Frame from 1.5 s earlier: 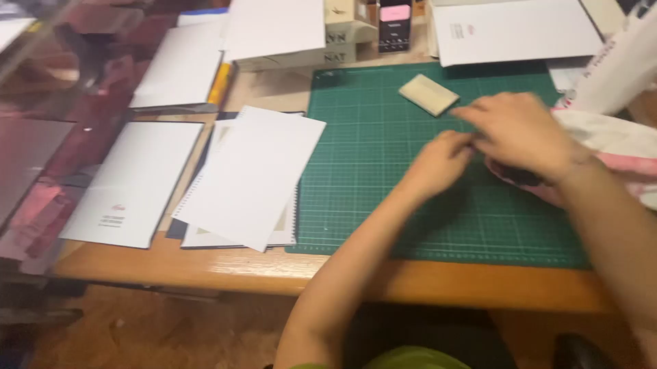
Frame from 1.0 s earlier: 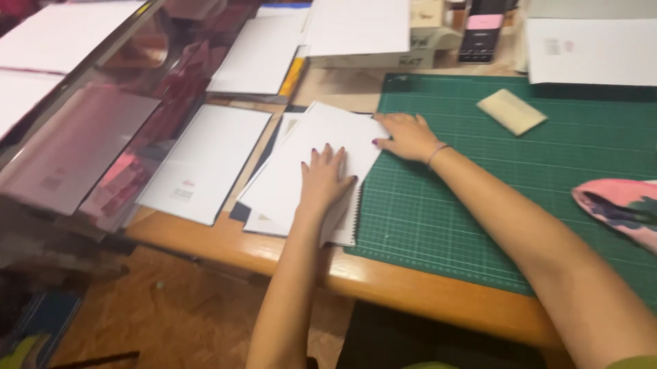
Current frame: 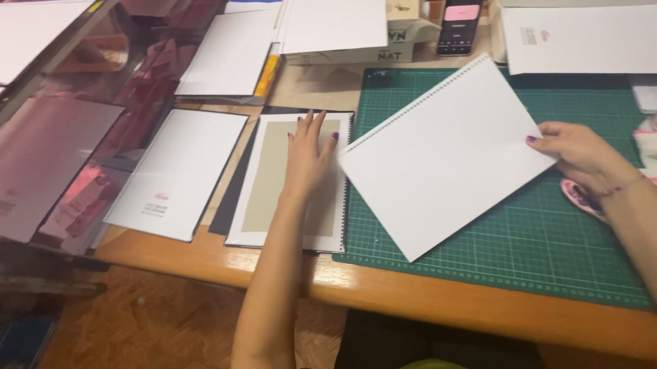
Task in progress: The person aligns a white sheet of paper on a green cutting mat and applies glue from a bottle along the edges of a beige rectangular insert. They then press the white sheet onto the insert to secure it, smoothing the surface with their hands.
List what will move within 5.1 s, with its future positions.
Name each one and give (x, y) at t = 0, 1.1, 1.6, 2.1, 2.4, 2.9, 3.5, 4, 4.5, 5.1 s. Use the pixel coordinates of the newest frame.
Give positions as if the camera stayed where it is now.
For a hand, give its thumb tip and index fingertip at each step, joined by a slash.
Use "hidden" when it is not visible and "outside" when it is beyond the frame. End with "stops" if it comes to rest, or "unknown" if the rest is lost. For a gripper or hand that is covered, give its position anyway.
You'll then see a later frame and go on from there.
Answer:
white hole-punched paper sheet: (447, 154) (496, 162) (497, 163) (515, 138) (543, 107) (520, 131) (508, 170) (502, 166) (495, 164) (497, 187)
cover board with beige insert: (287, 181) (292, 178) (294, 173) (326, 162) (402, 158) (455, 205) (478, 202) (502, 181) stops
left hand: (334, 135)/(324, 112) (352, 116)/(346, 100) (355, 103)/(340, 103) (370, 36)/(340, 60) (354, 58)/(333, 73) (385, 134)/(379, 131) (388, 128)/(397, 115) (415, 166)/(409, 129) (431, 187)/(427, 156) (427, 224)/(430, 184)
right hand: (527, 142)/(525, 138) (586, 160)/(583, 156) (590, 161)/(589, 156) (606, 155)/(599, 151) (617, 147)/(613, 136) (606, 172)/(596, 144) (587, 215)/(590, 160) (594, 198)/(618, 154) (595, 174)/(601, 148) (554, 204)/(554, 168)

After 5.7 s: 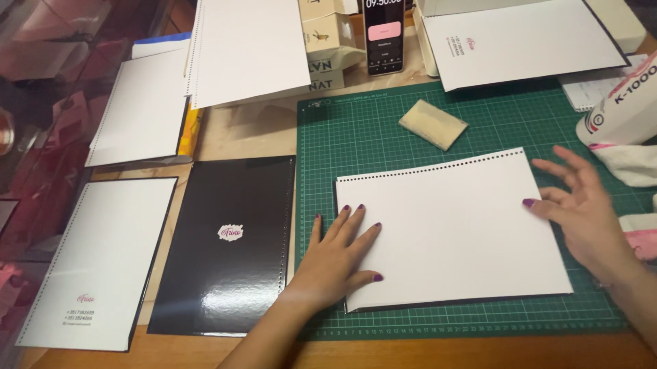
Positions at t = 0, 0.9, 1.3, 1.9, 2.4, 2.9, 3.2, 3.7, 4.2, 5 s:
left hand: (380, 277)/(378, 227) (362, 239)/(351, 203) (363, 239)/(351, 203) (361, 238)/(352, 203) (358, 239)/(351, 204) (359, 241)/(350, 204) (359, 240)/(350, 204) (359, 240)/(351, 204) (360, 243)/(350, 205) (359, 249)/(343, 192)
right hand: (531, 206)/(555, 148) (522, 201)/(518, 179) (525, 202)/(518, 181) (525, 201)/(517, 181) (525, 199)/(512, 182) (525, 198)/(512, 182) (525, 200)/(511, 183) (526, 200)/(512, 183) (524, 204)/(511, 186) (522, 208)/(503, 174)

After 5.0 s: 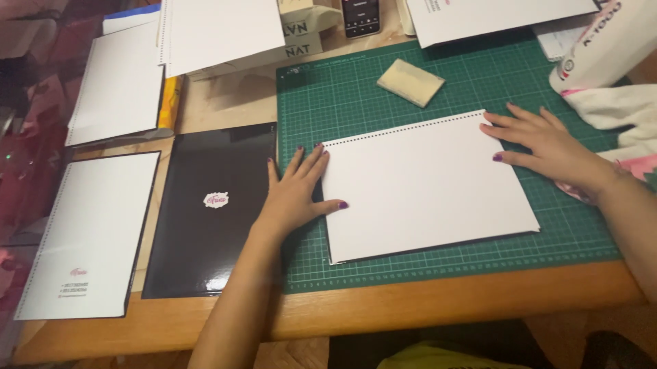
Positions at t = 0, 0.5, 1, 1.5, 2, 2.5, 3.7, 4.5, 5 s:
white hole-punched paper sheet: (423, 186) (423, 186) (423, 188) (422, 187) (421, 189) (421, 183) (422, 170) (390, 120) (297, 119)
left hand: (344, 205)/(326, 152) (347, 223)/(326, 153) (340, 190)/(317, 148) (336, 180)/(310, 143) (342, 188)/(319, 148) (325, 177)/(284, 137) (321, 170)/(319, 186) (282, 151)/(271, 133) (313, 173)/(308, 148)
right hand: (498, 156)/(480, 125) (509, 199)/(480, 124) (508, 200)/(479, 126) (507, 200)/(480, 127) (507, 201)/(479, 134) (502, 200)/(476, 135) (506, 138)/(509, 146) (474, 111)/(472, 85) (361, 98)/(360, 73)

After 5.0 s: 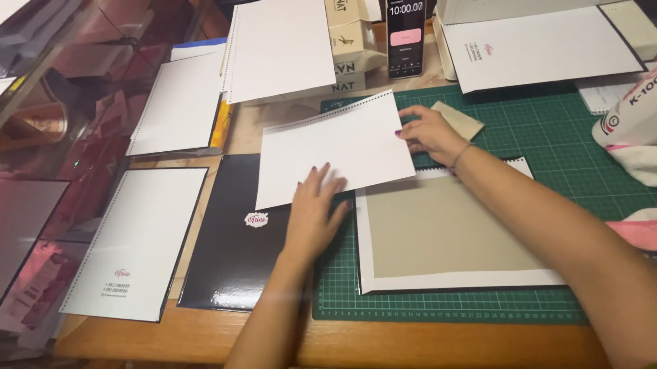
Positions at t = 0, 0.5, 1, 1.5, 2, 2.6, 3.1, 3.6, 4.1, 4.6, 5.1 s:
cover board with beige insert: (457, 225) (457, 225) (463, 245) (464, 246) (469, 246) stops
white glue bottle with red nozzle: (630, 111) (630, 111) (630, 111) (630, 111) (630, 111) outside (599, 146) (505, 136) (473, 94) (472, 70) (403, 77)
left hand: (347, 206)/(344, 181) (352, 217)/(343, 185) (352, 211)/(341, 183) (356, 215)/(349, 182) (407, 264)/(407, 208) (408, 257)/(412, 203) (411, 212)/(418, 183) (469, 171)/(472, 143) (475, 161)/(425, 94) (423, 219)/(419, 222) (466, 269)/(474, 225)
right hand: (397, 137)/(397, 114) (408, 159)/(404, 136) (427, 213)/(421, 186) (583, 153)/(619, 133) (635, 178)/(652, 164) (629, 114)/outside (586, 136)/(609, 116) (484, 112)/(490, 117) (442, 119)/(463, 82) (459, 82)/(472, 43) (391, 101)/(398, 63)

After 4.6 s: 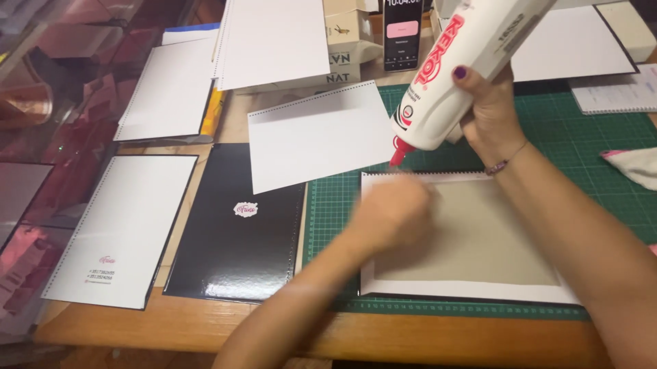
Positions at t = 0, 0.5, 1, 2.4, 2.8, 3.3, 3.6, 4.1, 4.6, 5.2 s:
white glue bottle with red nozzle: (467, 56) (403, 64) (397, 68) (403, 71) (418, 68) (446, 71) (463, 71) (496, 66) (524, 64) (559, 66)
left hand: (414, 210)/(410, 213) (454, 260)/(464, 218) (453, 260)/(462, 218) (453, 260)/(463, 218) (452, 261)/(462, 218) (453, 262)/(463, 219) stops
right hand: (454, 71)/(469, 33) (386, 90)/(394, 51) (381, 89)/(385, 54) (386, 91)/(392, 55) (401, 89)/(406, 53) (430, 90)/(433, 57) (447, 90)/(457, 53) (476, 89)/(486, 47) (502, 89)/(515, 47) (533, 90)/(552, 50)

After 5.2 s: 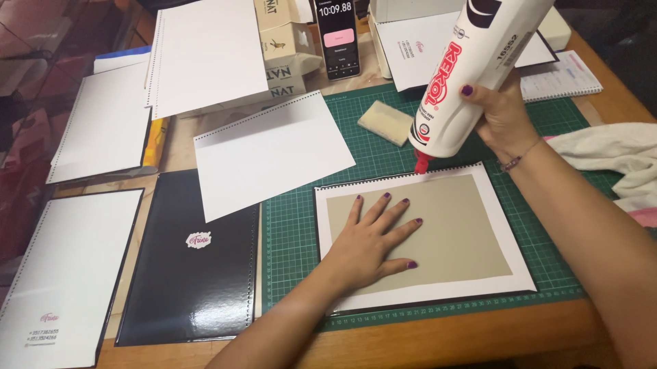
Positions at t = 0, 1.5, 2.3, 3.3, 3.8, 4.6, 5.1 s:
white glue bottle with red nozzle: (477, 64) (559, 64) (573, 56) (358, 90) (378, 85) (452, 81) (511, 77)
right hand: (459, 88)/(472, 48) (545, 81)/(566, 43) (574, 59)/(595, 19) (339, 108)/(358, 80) (356, 101)/(375, 75) (432, 92)/(451, 64) (490, 86)/(516, 58)

